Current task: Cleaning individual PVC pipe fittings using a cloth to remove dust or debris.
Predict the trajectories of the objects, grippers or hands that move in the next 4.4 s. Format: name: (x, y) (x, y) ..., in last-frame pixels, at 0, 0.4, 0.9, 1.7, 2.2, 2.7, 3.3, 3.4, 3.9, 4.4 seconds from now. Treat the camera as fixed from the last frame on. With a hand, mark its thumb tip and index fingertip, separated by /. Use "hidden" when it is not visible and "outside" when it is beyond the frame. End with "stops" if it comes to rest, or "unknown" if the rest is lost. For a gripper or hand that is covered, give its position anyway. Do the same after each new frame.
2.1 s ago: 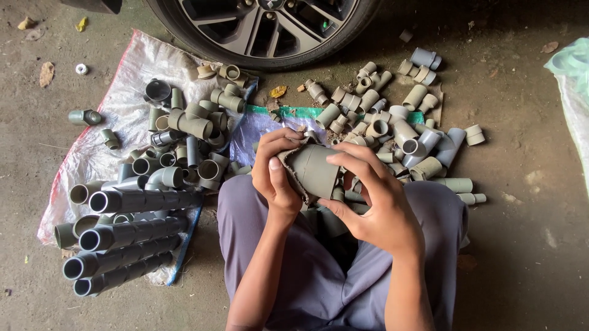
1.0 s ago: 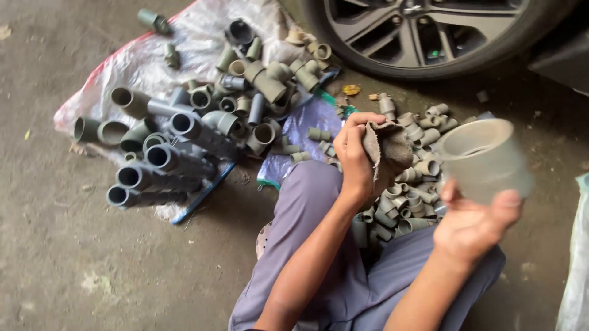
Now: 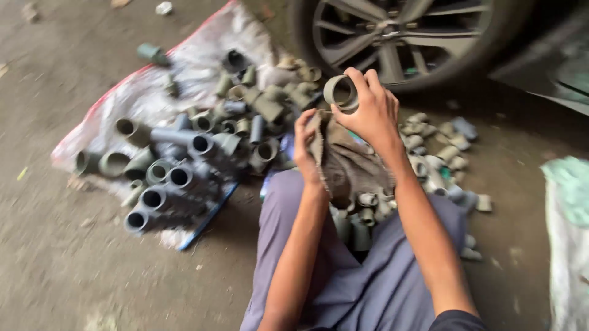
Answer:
brown cleaning cloth: (345, 165) (410, 170) (483, 202) (456, 175) (466, 177) (449, 159) (442, 203) (439, 211) (426, 154) (422, 150)
large gray PVC coupling: (342, 93) (524, 178) (565, 183) (539, 170) (505, 164) (495, 171) (523, 201) (517, 197) (480, 180) (484, 176)
left hand: (309, 134)/(314, 112) (415, 147)/(404, 129) (502, 180)/(501, 143) (464, 141)/(478, 129) (472, 151)/(485, 133) (485, 176)/(490, 165) (438, 160)/(455, 153) (425, 153)/(444, 145) (412, 147)/(426, 138) (408, 133)/(425, 129)
right hand: (334, 108)/(347, 74) (472, 177)/(513, 143) (521, 164)/(513, 144) (479, 188)/(478, 158) (447, 156)/(451, 147) (441, 167)/(450, 159) (461, 194)/(458, 152) (436, 208)/(466, 161) (448, 165)/(414, 172) (418, 192)/(451, 164)

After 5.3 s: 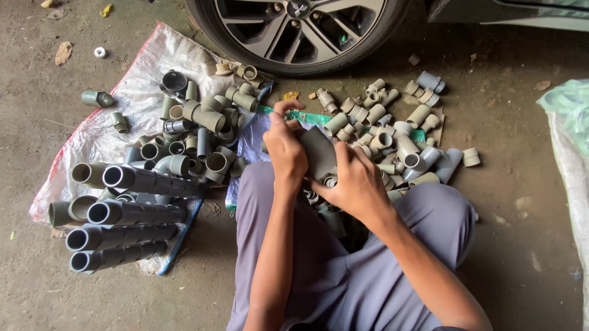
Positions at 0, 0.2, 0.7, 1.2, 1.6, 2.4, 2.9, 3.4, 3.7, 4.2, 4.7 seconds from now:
brown cleaning cloth: (296, 131) (306, 136) (301, 130) (277, 132) (220, 132) (243, 128) (368, 126) (491, 168) (557, 185) (581, 178) (541, 157)
large gray PVC coupling: (318, 154) (322, 157) (327, 147) (332, 140) (263, 142) (216, 135) (188, 131) stops
small gray threaded PVC adapter: hidden hidden hidden hidden hidden hidden hidden hidden hidden (543, 151) (483, 125)
left hand: (272, 114)/(301, 106) (286, 116)/(316, 109) (274, 116)/(307, 110) (239, 108)/(272, 99) (231, 120)/(225, 101) (201, 118)/(192, 91) (331, 108)/(323, 91) (375, 137)/(377, 132) (393, 162)/(397, 152) (397, 159)/(403, 154) (407, 109)/(410, 110)
right hand: (308, 180)/(337, 151) (307, 184)/(335, 154) (356, 126)/(329, 178) (350, 126)/(317, 144) (252, 129)/(250, 138) (240, 126)/(239, 127) (405, 114)/(416, 124) (530, 179)/(536, 166) (562, 181)/outside (570, 182)/(573, 166) (526, 164)/(529, 157)

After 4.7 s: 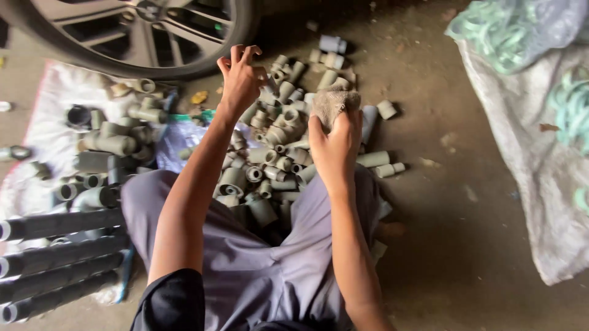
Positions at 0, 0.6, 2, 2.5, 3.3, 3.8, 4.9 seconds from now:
brown cleaning cloth: (333, 105) (214, 123) (199, 135) (182, 116) (152, 141) (178, 143) (181, 149)
small gray threaded PVC adapter: (266, 90) outside (34, 125) (74, 130) (25, 149) (29, 153) (75, 168)
left hand: (262, 83)/(264, 84) (135, 104)/(131, 108) (167, 124)/(154, 97) (177, 129)/(165, 115) (150, 134)/(146, 120) (144, 131)/(148, 120) (151, 151)/(165, 144)
right hand: (319, 116)/(327, 107) (208, 129)/(224, 138) (215, 111)/(216, 108) (173, 133)/(194, 152) (157, 128)/(165, 112) (188, 114)/(195, 112) (196, 108)/(204, 105)

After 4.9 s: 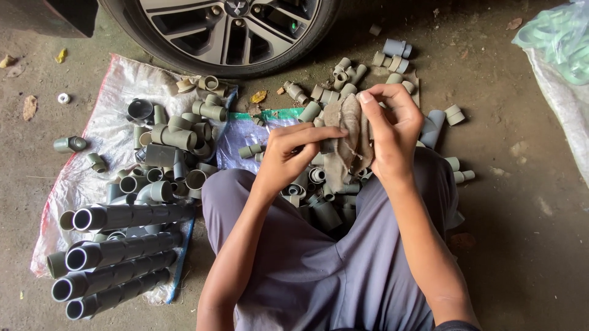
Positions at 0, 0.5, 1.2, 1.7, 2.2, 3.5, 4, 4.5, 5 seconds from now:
brown cleaning cloth: (346, 138) (349, 128) (327, 128) (337, 158) (330, 176) (354, 185) (350, 207) (362, 183) (328, 148)
small gray threaded PVC adapter: (322, 143) (296, 126) (311, 120) (334, 138) (327, 148) (351, 149) (368, 160) (366, 149) (327, 120)
left hand: (318, 138)/(347, 130) (282, 119)/(301, 120) (298, 114)/(316, 102) (320, 130)/(334, 114) (316, 148)/(313, 120) outside/(486, 238) (530, 257)/(488, 204) (316, 163)/(324, 133) (326, 125)/(323, 110)
right hand: (365, 94)/(368, 92) (386, 82)/(388, 82) (317, 121)/(320, 92) (351, 133)/(342, 121) (348, 130)/(335, 131) (370, 118)/(350, 136) (388, 130)/(364, 148) (396, 131)/(377, 131) (348, 97)/(334, 108)

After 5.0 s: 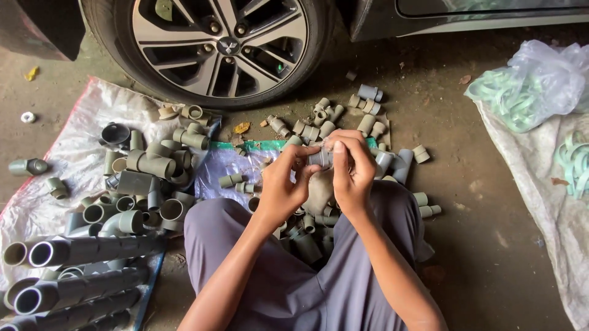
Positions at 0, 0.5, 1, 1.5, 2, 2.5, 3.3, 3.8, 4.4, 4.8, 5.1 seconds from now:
brown cleaning cloth: (322, 184) (320, 145) (343, 175) (342, 216) (325, 184) (318, 204) (328, 187) (331, 174) (317, 187) (321, 186) (316, 189)
small gray threaded PVC adapter: (321, 158) (305, 143) (330, 164) (344, 173) (316, 163) (331, 166) (346, 154) (332, 148) (322, 160) (325, 159) (334, 167)
left hand: (319, 162)/(317, 148) (305, 147)/(304, 134) (331, 163)/(332, 156) (336, 185)/(340, 184) (311, 180)/(308, 144) (328, 196)/(323, 145) (338, 182)/(325, 169) (315, 173)/(312, 174) (307, 183)/(308, 180) (308, 169)/(320, 135) (319, 178)/(326, 155)
right hand: (342, 140)/(328, 148) (322, 152)/(315, 161) (347, 152)/(341, 141) (351, 169)/(337, 165) (329, 150)/(327, 161) (341, 147)/(320, 158) (367, 149)/(358, 140) (336, 171)/(332, 141) (321, 187)/(326, 157) (325, 181)/(332, 146) (346, 173)/(332, 147)

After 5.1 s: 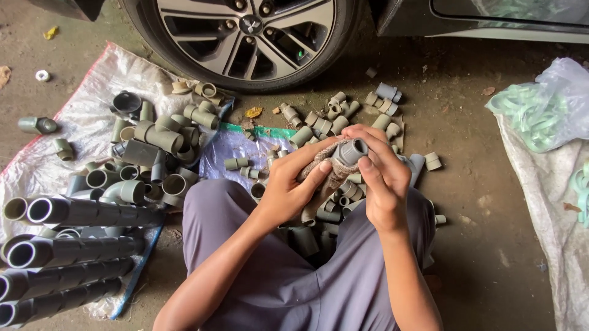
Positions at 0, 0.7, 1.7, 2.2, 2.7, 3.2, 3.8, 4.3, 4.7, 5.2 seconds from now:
brown cleaning cloth: (327, 175) (325, 173) (323, 152) (322, 180) (331, 164) (319, 145) (329, 172) (307, 187) (307, 208) (312, 206)
small gray threaded PVC adapter: (350, 153) (360, 154) (370, 158) (347, 166) (367, 151) (346, 150) (355, 165) (321, 164) (322, 189) (337, 174)
left hand: (331, 162)/(342, 139) (333, 177)/(338, 140) (321, 146)/(328, 153) (326, 148)/(329, 163) (335, 160)/(328, 179) (304, 150)/(320, 143) (319, 171)/(338, 152) (299, 139)/(311, 130) (310, 143)/(324, 141) (318, 151)/(335, 158)
right hand: (362, 160)/(350, 131) (378, 158)/(367, 137) (363, 168)/(374, 144) (321, 176)/(349, 154) (346, 154)/(377, 142) (344, 156)/(348, 135) (372, 149)/(356, 161) (315, 185)/(337, 153) (310, 200)/(324, 174) (320, 178)/(349, 183)

